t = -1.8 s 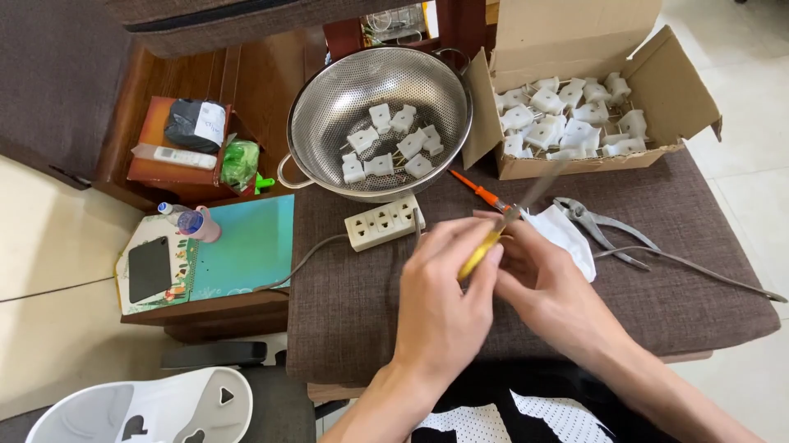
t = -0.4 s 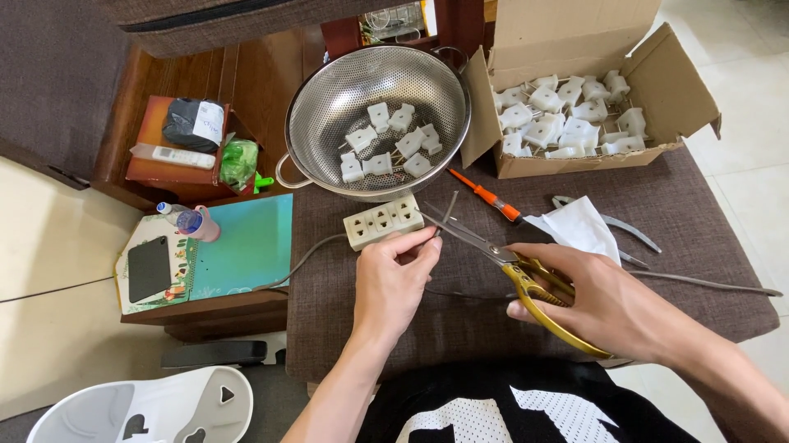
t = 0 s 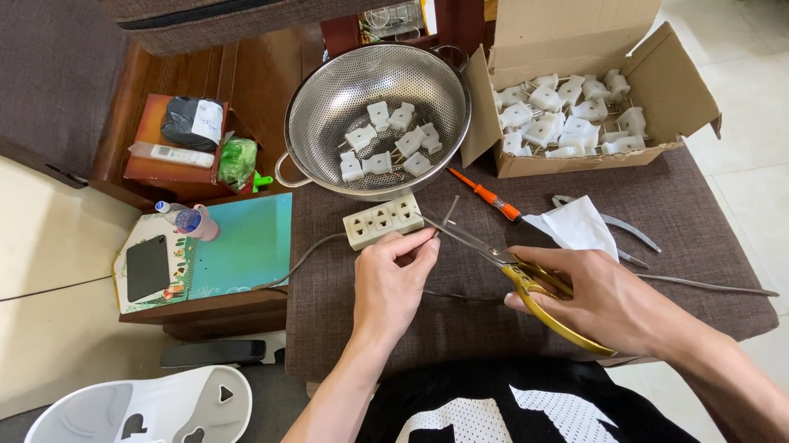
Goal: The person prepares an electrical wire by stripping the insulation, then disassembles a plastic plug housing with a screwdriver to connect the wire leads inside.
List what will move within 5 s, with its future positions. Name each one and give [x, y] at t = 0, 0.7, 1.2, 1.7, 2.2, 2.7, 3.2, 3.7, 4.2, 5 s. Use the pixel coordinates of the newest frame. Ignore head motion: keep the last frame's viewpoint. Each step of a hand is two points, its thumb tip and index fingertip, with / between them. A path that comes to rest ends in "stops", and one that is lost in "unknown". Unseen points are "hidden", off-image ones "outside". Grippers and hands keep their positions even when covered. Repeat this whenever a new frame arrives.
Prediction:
gold-handled scissors: [518, 272] [525, 287] [545, 277] [563, 259] [503, 220] [497, 231] [539, 238] [490, 254] [429, 270] [435, 243]
grey two-core electrical cable: [475, 298] [475, 304] [475, 311] [475, 310] [473, 310] [481, 333] [474, 342] [470, 339] [494, 333] [494, 333]
white tissue: [574, 228] [574, 228] [574, 228] [574, 228] [574, 228] [574, 228] [574, 228] [574, 228] [553, 234] [445, 268]
short piece of grey cable sheath: hidden [457, 228] [441, 226] stops
left hand: [437, 242]/[436, 231] [442, 251]/[446, 240] [427, 254]/[433, 255] [427, 234]/[431, 235] [460, 251]/[464, 243] [454, 258]/[450, 257] [427, 253]/[411, 276] [490, 227]/[500, 252] [427, 233]/[435, 217] [454, 262]/[465, 250]
right hand: [509, 303]/[508, 250] [517, 313]/[517, 266] [534, 306]/[534, 260] [541, 283]/[542, 255] [467, 239]/[482, 213] [465, 253]/[481, 222] [539, 266]/[545, 228] [509, 301]/[492, 226] [533, 241]/[548, 197] [456, 232]/[455, 226]

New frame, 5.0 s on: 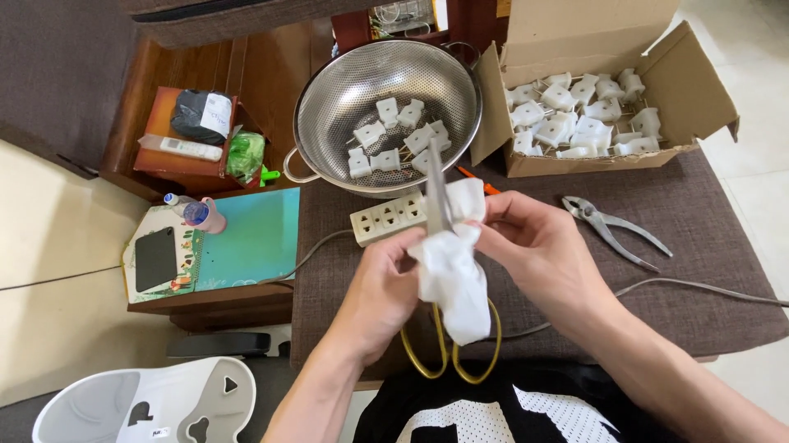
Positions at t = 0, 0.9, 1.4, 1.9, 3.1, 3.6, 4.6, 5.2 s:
gold-handled scissors: [441, 240] [411, 295] [221, 332] [317, 377] hidden hidden hidden hidden
grey two-core electrical cable: [512, 335] [512, 335] [512, 335] [512, 335] [512, 335] [512, 335] [512, 335] [487, 345]
white tissue: [454, 265] [431, 225] [238, 297] hidden hidden hidden hidden hidden
metal pliers: [604, 225] [604, 225] [604, 225] [604, 225] [604, 225] [604, 225] [604, 225] [584, 222]
left hand: [461, 259]/[472, 247] [406, 261]/[423, 271] [205, 311]/[220, 303] [299, 334]/[301, 347] [332, 292]/[337, 292] [315, 287]/[318, 281] [397, 283]/[381, 308] [426, 281]/[428, 287]
right hand: [463, 229]/[462, 223] [445, 234]/[433, 250] [499, 197]/[480, 201] [527, 168]/[509, 176] [521, 166]/[505, 172] [538, 175]/[525, 173] [501, 294]/[493, 286] [593, 245]/[610, 217]

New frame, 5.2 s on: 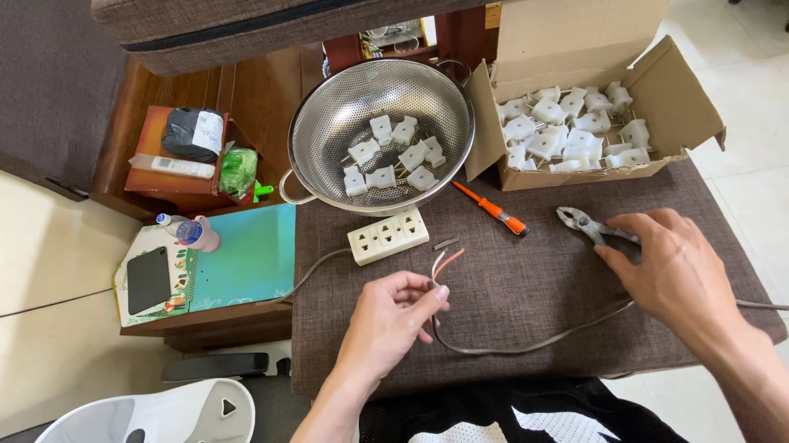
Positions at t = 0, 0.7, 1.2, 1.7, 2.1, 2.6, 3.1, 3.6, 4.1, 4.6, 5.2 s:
grey two-core electrical cable: [499, 352] [471, 298] [475, 288] [429, 263] [439, 271] [441, 267] [493, 319] [480, 328] stops
metal pliers: [595, 231] [590, 207] stops
left hand: [447, 292]/[448, 298] [399, 261]/[411, 253] [372, 240]/[385, 244] [399, 193]/[391, 194] [409, 171]/[408, 164] [421, 168]/[421, 147] [454, 244]/[462, 238] [451, 272]/[450, 263] [448, 261]/[454, 273] [452, 268]/[455, 270] [461, 272]/[463, 265]
right hand: [601, 251]/[614, 224] [453, 253]/[448, 233] [423, 183]/[424, 180] [429, 267]/[423, 263] [437, 282]/[436, 295] [436, 282]/[438, 298] [477, 233]/[461, 204] [468, 274]/[465, 275] [463, 271]/[458, 270] [473, 266]/[464, 271] [472, 252]/[479, 284]

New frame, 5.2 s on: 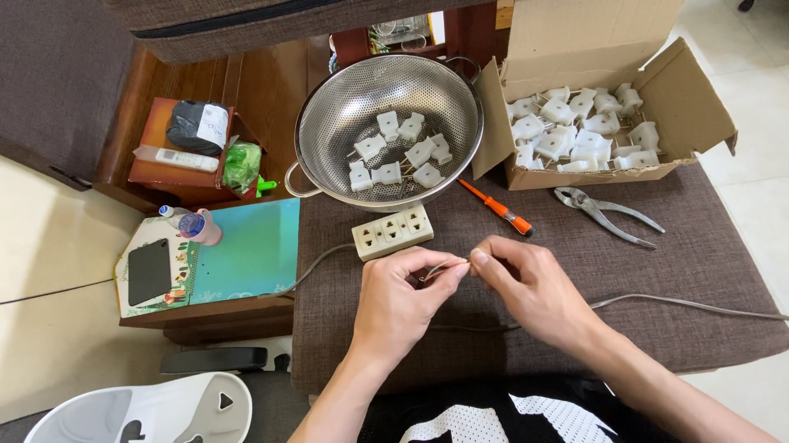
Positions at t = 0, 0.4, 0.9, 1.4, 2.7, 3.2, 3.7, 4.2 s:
grey two-core electrical cable: [481, 329] [481, 329] [481, 331] [481, 331] [482, 343] [488, 349] stops
left hand: [464, 271]/[465, 264] [453, 265]/[458, 258] [459, 267]/[461, 260] [452, 262]/[459, 259] [456, 274]/[466, 281] [464, 287]/[473, 279] [469, 291]/[476, 279] [461, 280]/[472, 275]
right hand: [476, 251]/[481, 284] [464, 262]/[460, 258] [474, 254]/[473, 268] [471, 258]/[466, 260] [471, 268]/[468, 268] [484, 269]/[480, 274] [486, 264]/[487, 283] [483, 261]/[483, 267]

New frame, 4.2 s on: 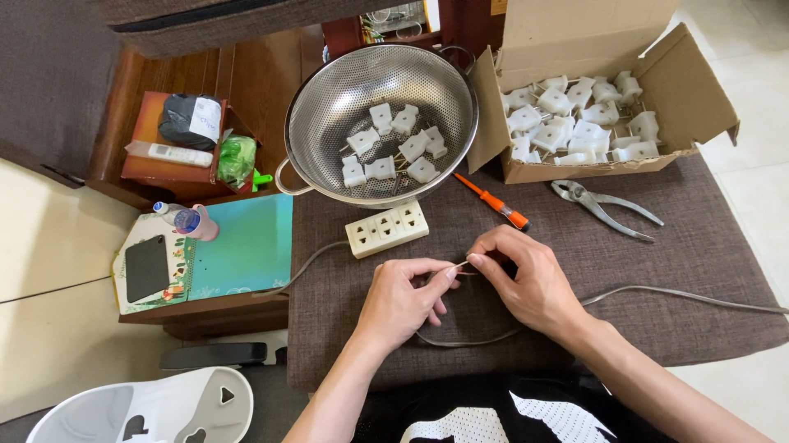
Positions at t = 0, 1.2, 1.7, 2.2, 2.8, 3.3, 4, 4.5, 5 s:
left hand: [452, 274]/[463, 269] [444, 266]/[455, 262] [451, 271]/[458, 263] [441, 256]/[448, 253] [446, 261]/[450, 256] [445, 257]/[448, 253] [447, 261]/[449, 252] [452, 263]/[454, 253] [457, 259]/[460, 253]

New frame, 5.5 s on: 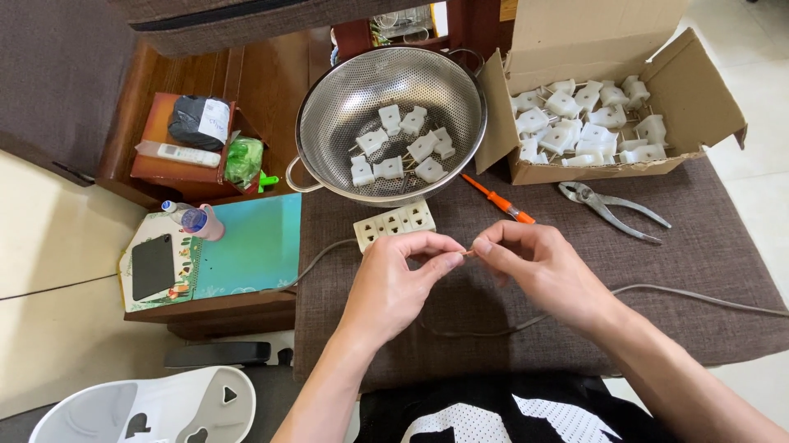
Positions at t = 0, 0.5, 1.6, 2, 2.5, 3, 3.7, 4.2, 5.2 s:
grey two-core electrical cable: [483, 335] [489, 326] [486, 320] stops
left hand: [461, 258]/[464, 249] [457, 252]/[458, 244] [457, 248]/[456, 234] [455, 251]/[454, 239] [459, 252]/[458, 238] [453, 250]/[452, 237] [453, 249]/[452, 235] [456, 251]/[454, 236] [457, 245]/[458, 232]
right hand: [483, 245]/[479, 265] [476, 242]/[472, 261] [486, 237]/[479, 252] [481, 241]/[474, 251] [485, 236]/[481, 266] [480, 251]/[476, 251] [481, 240]/[471, 245] [477, 238]/[474, 265] [488, 228]/[487, 256]

